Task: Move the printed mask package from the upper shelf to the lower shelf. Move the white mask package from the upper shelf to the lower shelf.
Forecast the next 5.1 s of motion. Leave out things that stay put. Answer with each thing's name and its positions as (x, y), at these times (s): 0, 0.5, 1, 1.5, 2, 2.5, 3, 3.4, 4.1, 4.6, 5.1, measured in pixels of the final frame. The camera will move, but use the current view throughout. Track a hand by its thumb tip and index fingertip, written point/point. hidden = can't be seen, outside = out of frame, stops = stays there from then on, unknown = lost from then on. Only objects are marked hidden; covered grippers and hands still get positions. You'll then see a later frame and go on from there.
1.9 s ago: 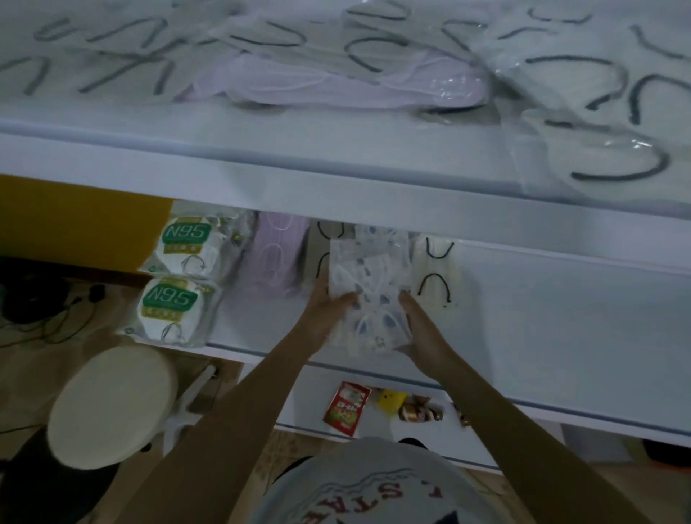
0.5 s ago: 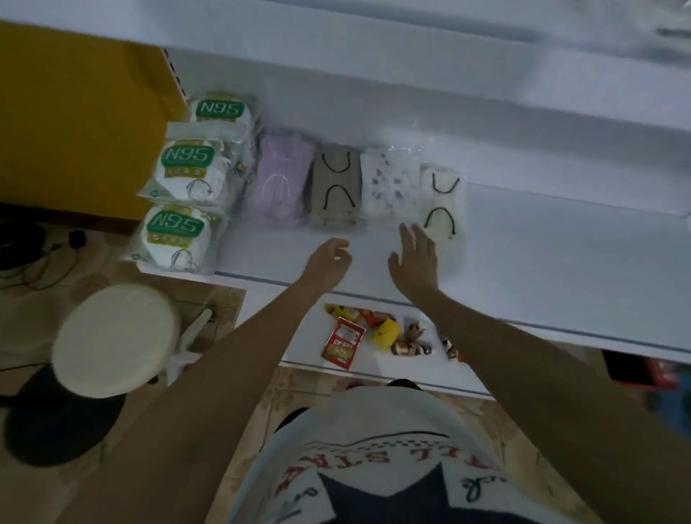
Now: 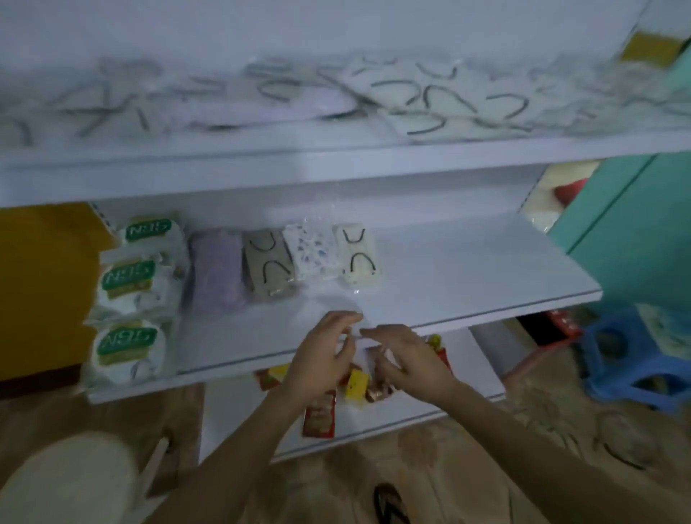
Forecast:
white mask package stack with black loops: (445, 89) (431, 95) (417, 101) (391, 71) (361, 10) (375, 14) (376, 39) (409, 29) (304, 39) (342, 31) (269, 34)
left hand: (354, 333)/(362, 316) (514, 76)/(524, 49) (452, 104)/(418, 70) (417, 42)/(416, 25) (379, 11)/outside (392, 7)/outside (377, 26)/outside outside outside (351, 10)/outside (265, 13)/outside
right hand: (366, 348)/(359, 333) (602, 80)/(583, 65) (544, 85)/(526, 60) (509, 105)/(480, 73) (526, 7)/outside outside (522, 98)/(496, 78) outside (477, 2)/outside (425, 39)/(423, 22) (440, 79)/(423, 63)

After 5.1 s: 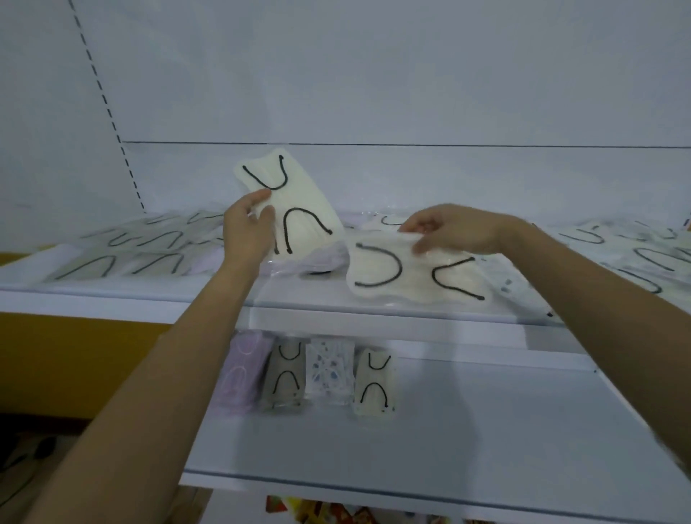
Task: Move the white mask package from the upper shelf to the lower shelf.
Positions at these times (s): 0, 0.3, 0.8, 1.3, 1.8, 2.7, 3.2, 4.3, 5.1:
white mask package stack with black loops: (289, 207) (248, 188) (209, 209) (94, 208) (191, 187) (323, 199) (308, 176) (367, 180) (390, 184)
left hand: (268, 205)/(269, 189) (227, 196)/(226, 176) (193, 211)/(170, 179) (75, 206)/(64, 176) (176, 182)/(175, 157) (310, 200)/(308, 174) (299, 168)/(291, 147) (361, 175)/(350, 156) (381, 180)/(372, 159)
right hand: (412, 252)/(396, 239) (418, 173)/(406, 158) (239, 190)/(249, 194) (245, 217)/(253, 205) (328, 204)/(330, 201) (391, 223)/(405, 223) (443, 115)/(427, 89) (462, 154)/(482, 131) (489, 241)/(487, 236)

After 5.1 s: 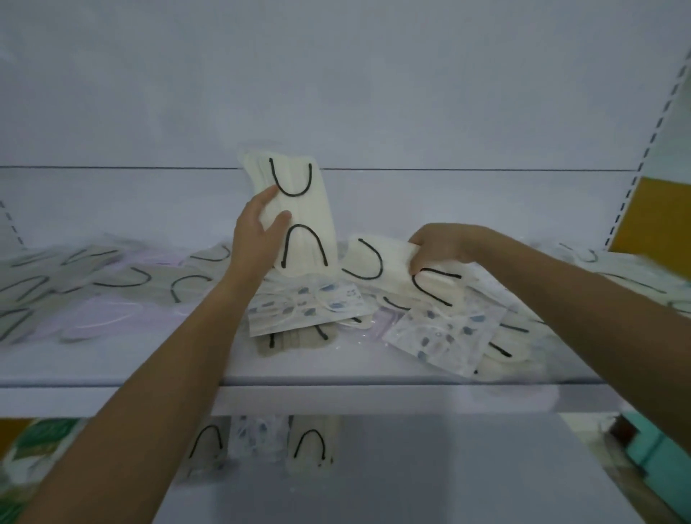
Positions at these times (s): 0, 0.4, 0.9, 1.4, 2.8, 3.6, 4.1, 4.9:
white mask package stack with black loops: (297, 214) (290, 223) (278, 211) (287, 211) (443, 256) (466, 240) (456, 233) (458, 241)
left hand: (284, 210)/(275, 187) (279, 218)/(271, 193) (263, 203)/(253, 183) (275, 208)/(273, 186) (436, 259)/(417, 211) (456, 245)/(432, 208) (448, 241)/(427, 202) (449, 247)/(431, 205)
right hand: (411, 274)/(411, 267) (398, 277)/(396, 270) (429, 74)/(438, 61) (318, 160)/(319, 151) (578, 352)/(541, 304) (549, 261)/(547, 246) (523, 270)/(515, 238) (544, 244)/(544, 231)

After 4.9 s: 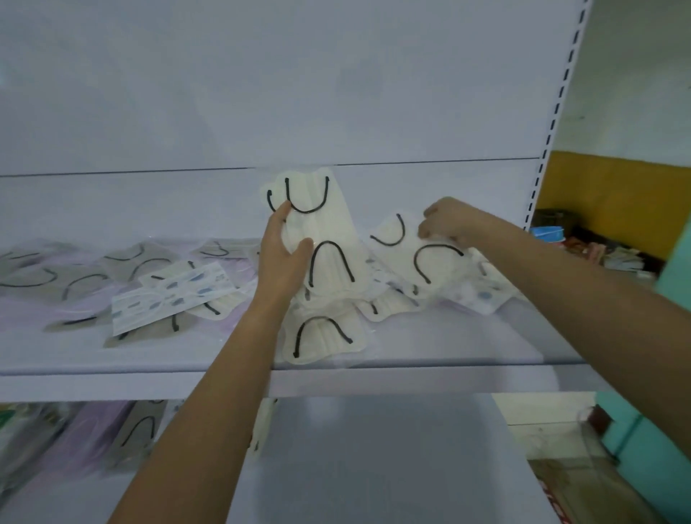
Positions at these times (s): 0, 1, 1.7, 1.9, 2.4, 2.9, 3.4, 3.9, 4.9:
white mask package stack with black loops: (318, 234) (419, 229) (415, 232) (417, 233) (416, 214) (444, 198) (74, 480) outside (228, 408)
left hand: (307, 241)/(291, 201) (402, 230)/(391, 192) (400, 232)/(388, 194) (401, 235)/(391, 196) (402, 216)/(390, 177) (427, 181)/(402, 151) (102, 461)/(59, 381) outside (240, 487)/(235, 457)
right hand: (420, 234)/(431, 222) (494, 253)/(518, 244) (551, 273)/(555, 258) (545, 271)/(550, 248) (608, 158)/(582, 156) (459, 205)/(456, 193) (114, 428)/(176, 355) outside (253, 431)/(270, 414)

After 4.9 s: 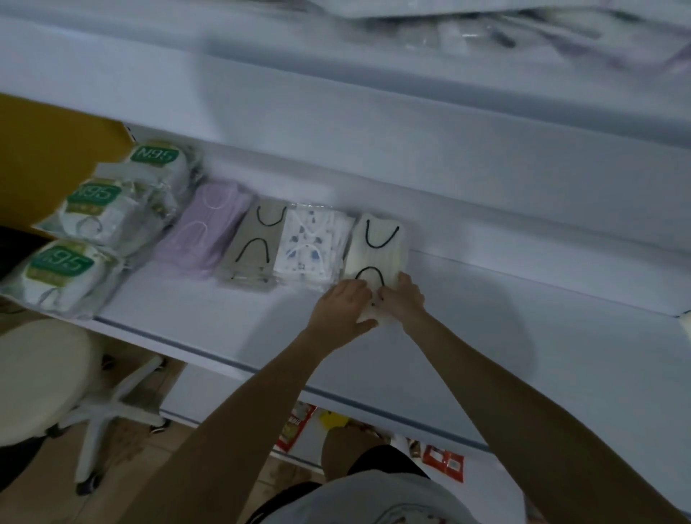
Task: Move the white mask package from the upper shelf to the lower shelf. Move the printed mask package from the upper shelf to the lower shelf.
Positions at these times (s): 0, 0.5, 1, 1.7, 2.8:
white mask package stack with black loops: (375, 259) (384, 270) stops
left hand: (366, 345)/(362, 313) (365, 332)/(358, 309) (446, 378)/(433, 312) outside outside
right hand: (381, 291)/(397, 277) (389, 305)/(416, 282) (477, 427)/(466, 355) outside outside

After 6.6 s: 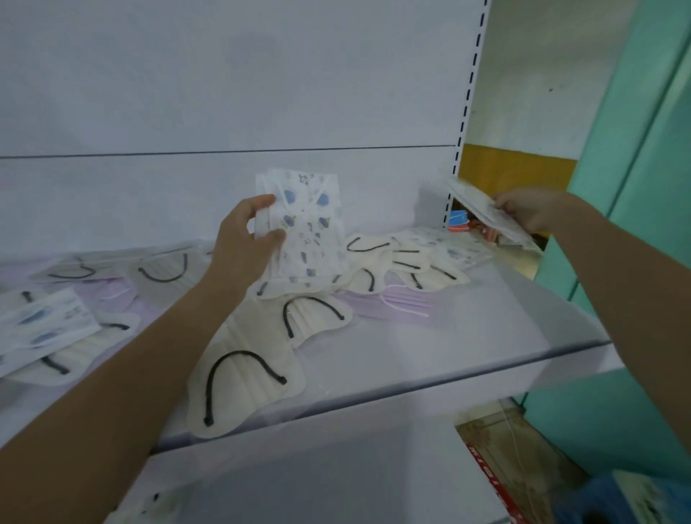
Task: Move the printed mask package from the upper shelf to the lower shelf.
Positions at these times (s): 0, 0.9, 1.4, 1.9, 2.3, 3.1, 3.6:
printed mask package stack: (303, 229) (312, 234) (304, 227) (324, 234) (311, 235) outside outside
left hand: (279, 226)/(274, 193) (288, 235)/(285, 201) (277, 229)/(276, 198) (295, 215)/(290, 203) (296, 231)/(286, 193) outside/(75, 469) outside
right hand: (492, 217)/(490, 216) (447, 236)/(470, 214) (489, 164)/(482, 157) (340, 227)/(358, 218) (330, 233)/(345, 220) outside outside

